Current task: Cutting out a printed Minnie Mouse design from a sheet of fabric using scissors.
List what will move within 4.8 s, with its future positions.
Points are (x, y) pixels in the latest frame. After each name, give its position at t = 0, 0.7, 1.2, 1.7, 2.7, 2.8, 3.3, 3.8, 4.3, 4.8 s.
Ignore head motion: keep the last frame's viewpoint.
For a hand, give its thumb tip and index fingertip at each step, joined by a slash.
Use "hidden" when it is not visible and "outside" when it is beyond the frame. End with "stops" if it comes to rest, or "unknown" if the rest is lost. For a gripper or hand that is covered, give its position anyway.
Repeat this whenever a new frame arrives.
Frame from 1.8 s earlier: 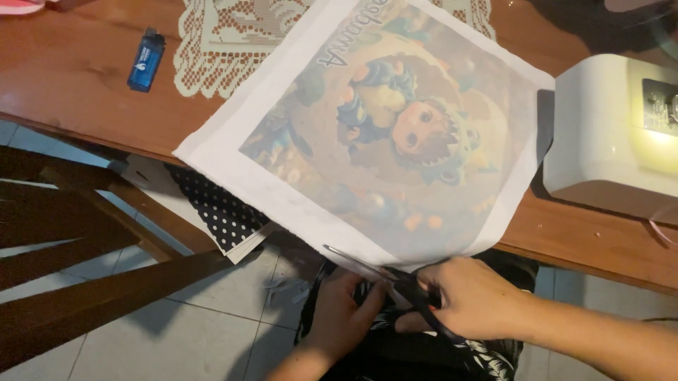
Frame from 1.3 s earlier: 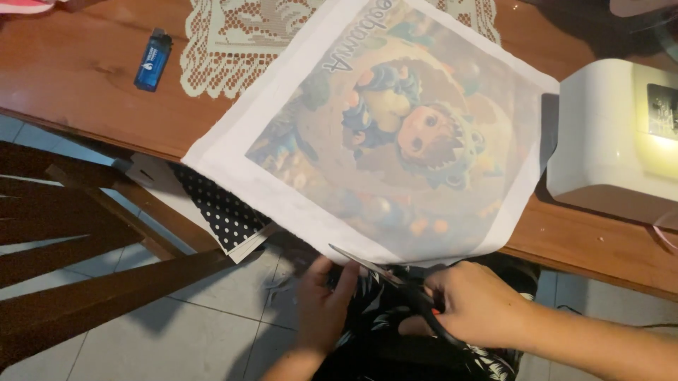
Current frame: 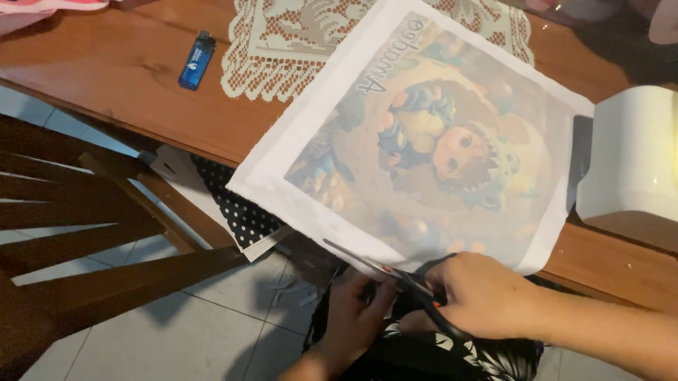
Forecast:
black scissors with red accents: (398, 277) (386, 270) (385, 273) (369, 267) (343, 254) (343, 255) (336, 254) (324, 247) (319, 254) (408, 113)
fabric with baby dinosaur print: (424, 148) (428, 151) (429, 151) (431, 150) (433, 150) (434, 151) (435, 151) (437, 155) (443, 156) (413, 146)
left hand: (393, 280)/(394, 281) (397, 287)/(402, 278) (335, 256)/(344, 260) (337, 258)/(348, 265) (349, 263)/(350, 277) (351, 264)/(348, 285) (362, 273)/(354, 283) (354, 264)/(353, 264) (348, 278)/(353, 278) (290, 258)/(280, 229)
right hand: (403, 326)/(447, 317) (385, 314)/(422, 302) (382, 319)/(432, 307) (372, 312)/(419, 304) (341, 300)/(394, 283) (344, 300)/(393, 286) (347, 284)/(388, 275) (333, 286)/(369, 276) (337, 300)/(369, 259) (415, 163)/(446, 110)

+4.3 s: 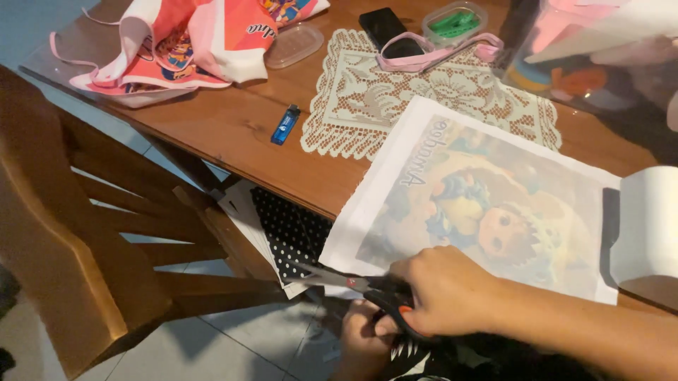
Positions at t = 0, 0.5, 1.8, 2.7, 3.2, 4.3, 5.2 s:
black scissors with red accents: (368, 286) (451, 174) (447, 354) (444, 349) (453, 346) (454, 343) (442, 328)
fabric with baby dinosaur print: (482, 214) (453, 202) (454, 176) (452, 183) (453, 188) (456, 202) (459, 208)
left hand: (388, 318)/(392, 319) (337, 290)/(329, 265) (415, 300)/(419, 295) (422, 317)/(405, 331) (439, 339)/(427, 348) (455, 361)/(456, 356) (421, 321)/(409, 297)
right hand: (381, 329)/(411, 297) (456, 217)/(485, 175) outside outside outside outside (443, 371)/(480, 376)

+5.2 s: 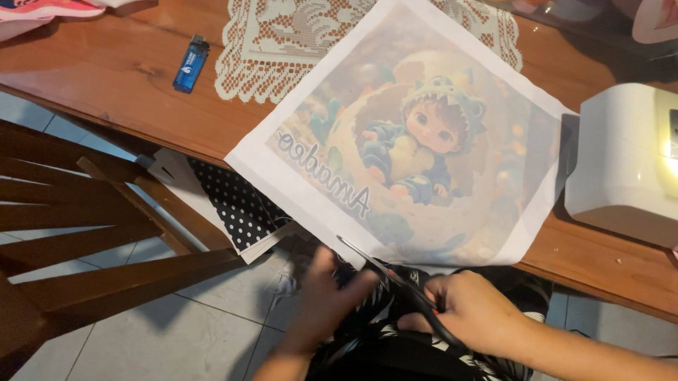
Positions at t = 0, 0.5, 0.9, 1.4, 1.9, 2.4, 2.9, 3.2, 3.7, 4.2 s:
black scissors with red accents: (398, 280) (396, 279) (389, 276) (382, 271) (381, 272) (367, 266) (348, 260) (342, 257) (327, 255) (321, 247)
fabric with baby dinosaur print: (411, 150) (415, 153) (414, 155) (419, 157) (418, 160) (417, 162) (419, 163) (422, 164) (424, 166) (426, 168)
left hand: (376, 278)/(363, 253) (358, 258)/(356, 266) (362, 262)/(346, 280) (373, 269)/(360, 280) (375, 274)/(361, 287) (383, 270)/(366, 291) (371, 271)/(388, 271) (394, 280)/(403, 275) (398, 287)/(411, 293) (399, 282)/(394, 292)
right hand: (401, 323)/(437, 323) (396, 326)/(434, 319) (391, 322)/(434, 317) (386, 316)/(427, 315) (381, 311)/(425, 312) (368, 309)/(400, 311) (349, 308)/(400, 301) (344, 303)/(385, 304) (331, 296)/(368, 299) (321, 287)/(372, 278)

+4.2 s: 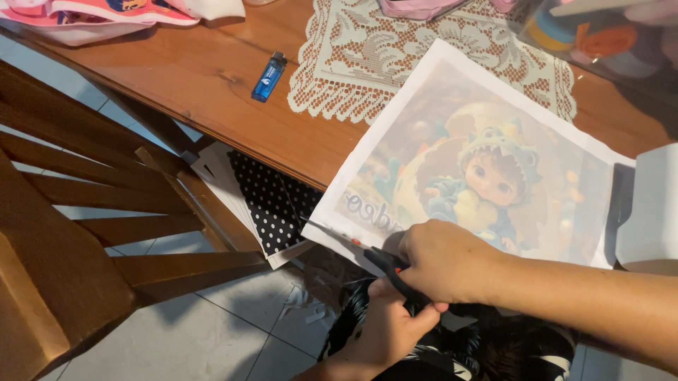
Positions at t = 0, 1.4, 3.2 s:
black scissors with red accents: (372, 254) (572, 284) (551, 263)
fabric with baby dinosaur print: (472, 193) (504, 187) hidden
left hand: (436, 300)/(431, 308) (427, 252)/(414, 225) outside
right hand: (368, 292)/(420, 290) (533, 312)/(556, 305) (577, 292)/(593, 283)

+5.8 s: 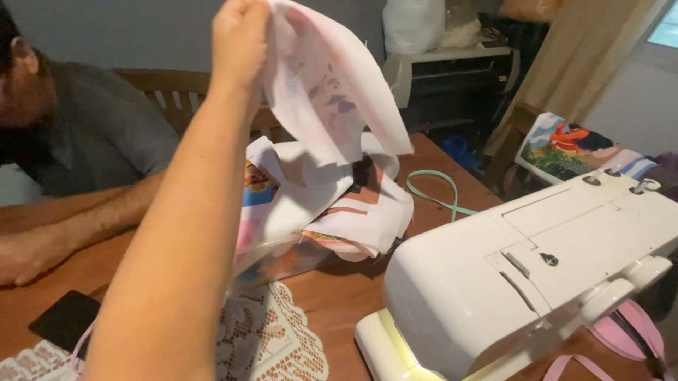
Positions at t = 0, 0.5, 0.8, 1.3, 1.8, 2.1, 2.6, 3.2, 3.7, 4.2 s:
fabric with Minnie Mouse print: (331, 85) (226, 190) (174, 333) outside outside outside outside outside outside outside
left hand: (264, 6)/(268, 13) (131, 118)/(134, 123) (101, 328)/(110, 326) outside outside outside outside outside outside outside

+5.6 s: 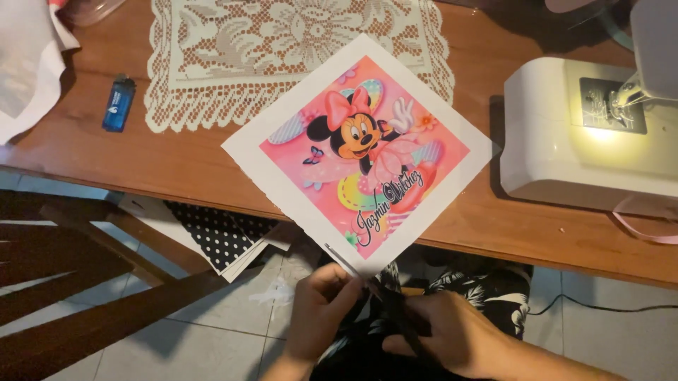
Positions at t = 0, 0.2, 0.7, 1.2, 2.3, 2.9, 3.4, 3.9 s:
black scissors with red accents: (380, 294) (381, 295) (384, 297) (384, 293) (368, 282) (359, 277) (353, 272) (346, 268)
fabric with Minnie Mouse print: (363, 155) (363, 156) (366, 164) (370, 170) (371, 172) (369, 175) (374, 176) (380, 177)
left hand: (362, 280)/(361, 292) (365, 282)/(367, 286) (372, 292)/(366, 299) (379, 301)/(376, 302) (395, 298)/(399, 295) (394, 307)/(401, 298) (374, 294)/(388, 294) (367, 283)/(377, 285)
right hand: (387, 344)/(408, 340) (389, 347)/(421, 343) (393, 345)/(411, 336) (388, 344)/(412, 331) (376, 327)/(398, 322) (365, 329)/(405, 309) (355, 322)/(402, 302) (349, 316)/(396, 294)

